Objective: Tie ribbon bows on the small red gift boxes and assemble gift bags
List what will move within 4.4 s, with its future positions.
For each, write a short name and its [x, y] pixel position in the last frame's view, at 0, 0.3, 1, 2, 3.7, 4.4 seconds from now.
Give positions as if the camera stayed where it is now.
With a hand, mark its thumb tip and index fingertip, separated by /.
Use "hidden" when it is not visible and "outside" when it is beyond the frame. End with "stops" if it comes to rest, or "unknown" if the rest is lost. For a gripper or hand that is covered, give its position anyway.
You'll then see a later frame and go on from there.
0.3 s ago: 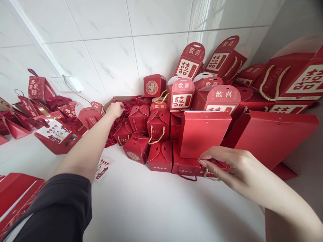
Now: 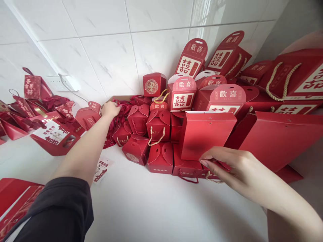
dark red ribbon strip: hidden [116, 103] [120, 99] [183, 161] [219, 203] [217, 187]
left hand: [123, 108]/[121, 110] [121, 103]/[120, 105] [120, 102]/[120, 96] [176, 163]/[172, 155] unknown
right hand: [207, 163]/[207, 169] [209, 163]/[208, 168] [209, 162]/[206, 165] [202, 169]/[204, 173] [211, 182]/[207, 177] [205, 181]/[202, 179]

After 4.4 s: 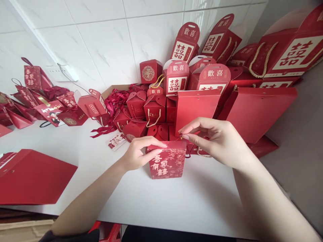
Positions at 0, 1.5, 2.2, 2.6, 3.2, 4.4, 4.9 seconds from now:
small red floral gift bag: [167, 160] [167, 161] [167, 161] [167, 161] [167, 161] [167, 168] [163, 177]
dark red ribbon strip: [194, 140] [168, 135] [169, 138] [168, 135] [169, 136] [165, 137] [164, 136]
left hand: [161, 150]/[166, 146] [166, 135]/[167, 140] [168, 137]/[163, 148] [166, 135]/[165, 146] [170, 137]/[169, 140] [165, 140]/[163, 146] [164, 141]/[161, 147]
right hand: [186, 136]/[184, 136] [177, 136]/[169, 133] [176, 139]/[169, 139] [179, 134]/[170, 128] [175, 140]/[172, 137] [171, 140]/[167, 140] [171, 144]/[165, 142]

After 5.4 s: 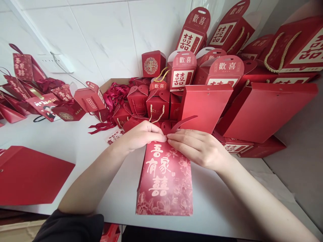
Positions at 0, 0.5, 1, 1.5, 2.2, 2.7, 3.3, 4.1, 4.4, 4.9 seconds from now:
small red floral gift bag: [166, 176] [166, 157] [167, 168] [167, 169] [167, 169] [167, 170] [168, 165] stops
dark red ribbon strip: [182, 122] [172, 120] [168, 146] [168, 145] [166, 148] [162, 150] [167, 140] [164, 143] [166, 138] [166, 144]
left hand: [167, 140]/[165, 145] [167, 144]/[164, 143] [165, 160]/[162, 159] [165, 159]/[164, 153] [165, 159]/[168, 153] [164, 157]/[162, 152] [165, 149]/[157, 155] [163, 151]/[154, 151] [165, 149]/[155, 151] [162, 152]/[150, 148]
right hand: [179, 147]/[169, 145] [174, 147]/[167, 150] [179, 142]/[175, 144] [174, 141]/[176, 146] [173, 148]/[172, 151] [170, 156]/[168, 157] [173, 150]/[171, 153] [169, 148]/[172, 145] [170, 143]/[173, 147] [169, 155]/[172, 149]

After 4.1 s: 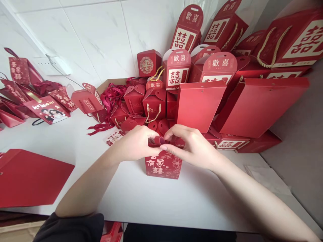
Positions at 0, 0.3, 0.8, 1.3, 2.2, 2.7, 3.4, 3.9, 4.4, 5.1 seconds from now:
dark red ribbon strip: [160, 141] [162, 137] [162, 142] [162, 144] [163, 141] [162, 143] [161, 138] [167, 136] [166, 136] [165, 140]
left hand: [159, 149]/[150, 150] [161, 147]/[151, 150] [158, 150]/[147, 147] [161, 149]/[149, 150] [163, 150]/[154, 150] [161, 150]/[151, 152] [170, 148]/[154, 147] [166, 146]/[155, 147] [164, 145]/[158, 148] [165, 153]/[156, 148]
right hand: [165, 146]/[168, 143] [165, 141]/[169, 145] [165, 152]/[167, 147] [169, 152]/[166, 148] [172, 151]/[169, 147] [172, 151]/[169, 147] [170, 144]/[163, 147] [170, 134]/[169, 139] [169, 146]/[173, 146] [174, 143]/[169, 144]

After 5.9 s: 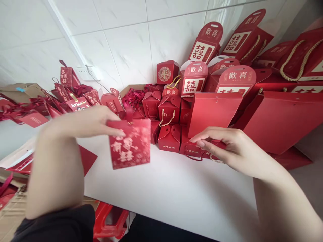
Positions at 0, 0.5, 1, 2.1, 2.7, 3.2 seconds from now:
small red floral gift bag: [130, 143] [90, 119] [95, 109] [91, 106] stops
dark red ribbon strip: hidden hidden hidden hidden [130, 99] [126, 93]
left hand: [121, 136]/[102, 132] [93, 95]/[89, 95] [102, 97]/[92, 89] [136, 101]/[135, 101] [135, 101]/[133, 101] [123, 84]/[123, 87]
right hand: [200, 144]/[194, 146] [203, 141]/[198, 144] [213, 134]/[209, 135] [221, 133]/[218, 134] [218, 133]/[216, 134] [216, 132]/[212, 133]

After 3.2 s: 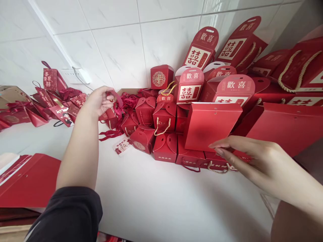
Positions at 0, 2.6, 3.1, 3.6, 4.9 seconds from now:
dark red ribbon strip: [118, 101] [182, 175] [191, 167] [246, 213] [155, 195]
plain red gift bag: hidden [92, 217] [92, 217] [92, 217] [97, 192]
right hand: [219, 152]/[215, 152] [185, 173]/[177, 175] [186, 170]/[183, 165] [227, 180]/[217, 178] [152, 202]/[149, 203]

